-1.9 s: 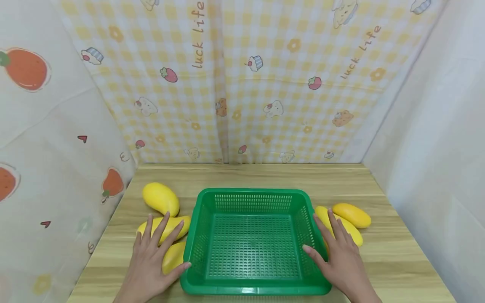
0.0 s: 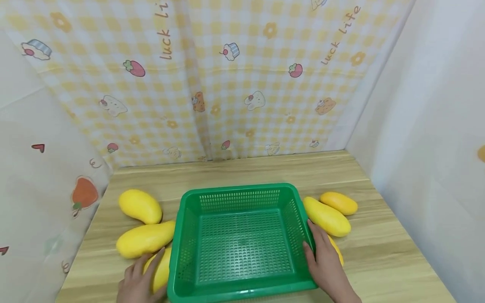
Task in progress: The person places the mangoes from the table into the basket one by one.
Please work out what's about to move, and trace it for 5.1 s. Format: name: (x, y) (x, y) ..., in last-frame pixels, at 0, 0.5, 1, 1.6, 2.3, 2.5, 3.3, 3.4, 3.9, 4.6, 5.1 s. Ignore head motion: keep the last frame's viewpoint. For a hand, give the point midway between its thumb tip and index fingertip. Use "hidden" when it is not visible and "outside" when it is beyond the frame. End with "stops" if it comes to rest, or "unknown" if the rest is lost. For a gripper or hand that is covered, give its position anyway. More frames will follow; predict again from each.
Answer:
yellow mango: (158, 270) (158, 270) (155, 268) (147, 249) (164, 224) (171, 219) (196, 205) (199, 205) (210, 201) (222, 205) (224, 209)
left hand: (163, 270) (165, 269) (153, 270) (137, 255) (156, 227) (162, 222) (189, 208) (192, 207) (204, 203) (218, 206) (220, 211)

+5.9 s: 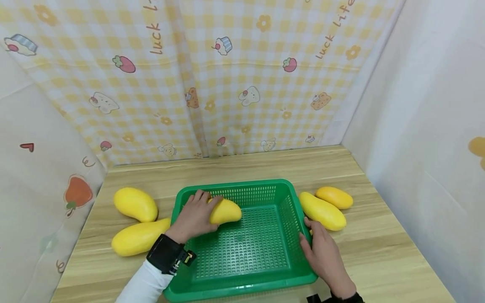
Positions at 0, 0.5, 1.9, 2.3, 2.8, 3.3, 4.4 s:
left hand: (217, 213) (218, 217) (217, 219) (216, 219) (205, 209) (174, 203) (150, 232)

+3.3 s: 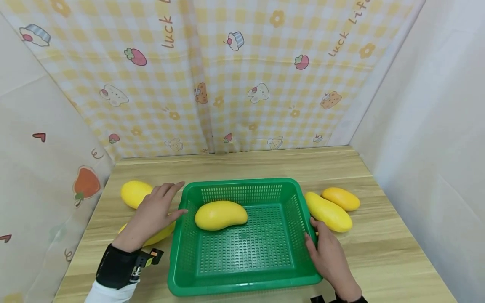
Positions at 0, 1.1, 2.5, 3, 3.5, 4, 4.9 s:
yellow mango: (149, 233) (151, 228) (153, 229) (151, 218) (157, 205) (178, 196) (224, 193)
left hand: (180, 199) (156, 226) (151, 232) (147, 221) (155, 208) (175, 199) (221, 196)

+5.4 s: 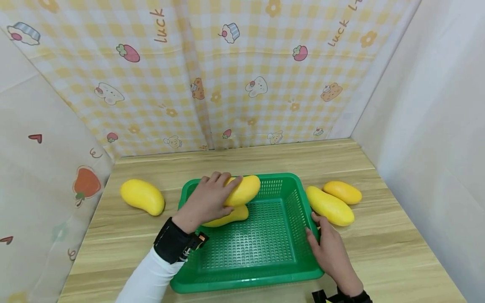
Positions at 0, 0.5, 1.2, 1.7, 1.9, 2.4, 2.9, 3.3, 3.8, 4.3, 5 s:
yellow mango: (236, 193) (250, 197) (264, 205) (269, 207) (269, 208) (270, 208) (267, 207) stops
left hand: (235, 195) (250, 198) (266, 206) (271, 208) (272, 210) (274, 210) (274, 209) (271, 210) (273, 212) (268, 205) (244, 191)

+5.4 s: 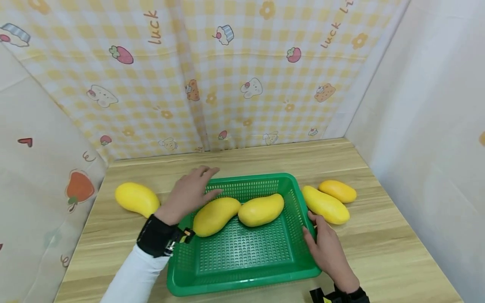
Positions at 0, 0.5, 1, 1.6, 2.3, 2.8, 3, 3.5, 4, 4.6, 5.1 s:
yellow mango: (137, 199) (137, 199) (137, 199) (140, 199) (145, 196) (144, 199) (143, 199) (143, 199) (146, 188) (149, 180) (159, 168)
left hand: (216, 181) (176, 177) (145, 181) (137, 196) (138, 198) (139, 202) (137, 200) (133, 202) (135, 193) (139, 185) (150, 174)

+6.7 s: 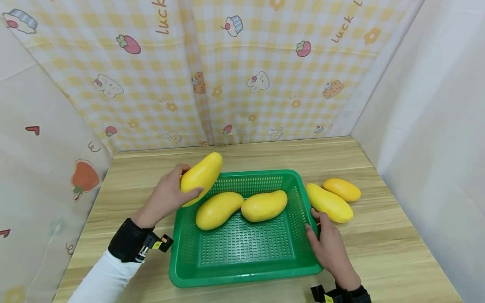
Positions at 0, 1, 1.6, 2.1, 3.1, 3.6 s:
yellow mango: (201, 178) (217, 198) (220, 217) (221, 229) (218, 233) (221, 234)
left hand: (193, 179) (211, 199) (216, 217) (217, 228) (216, 227) (213, 233)

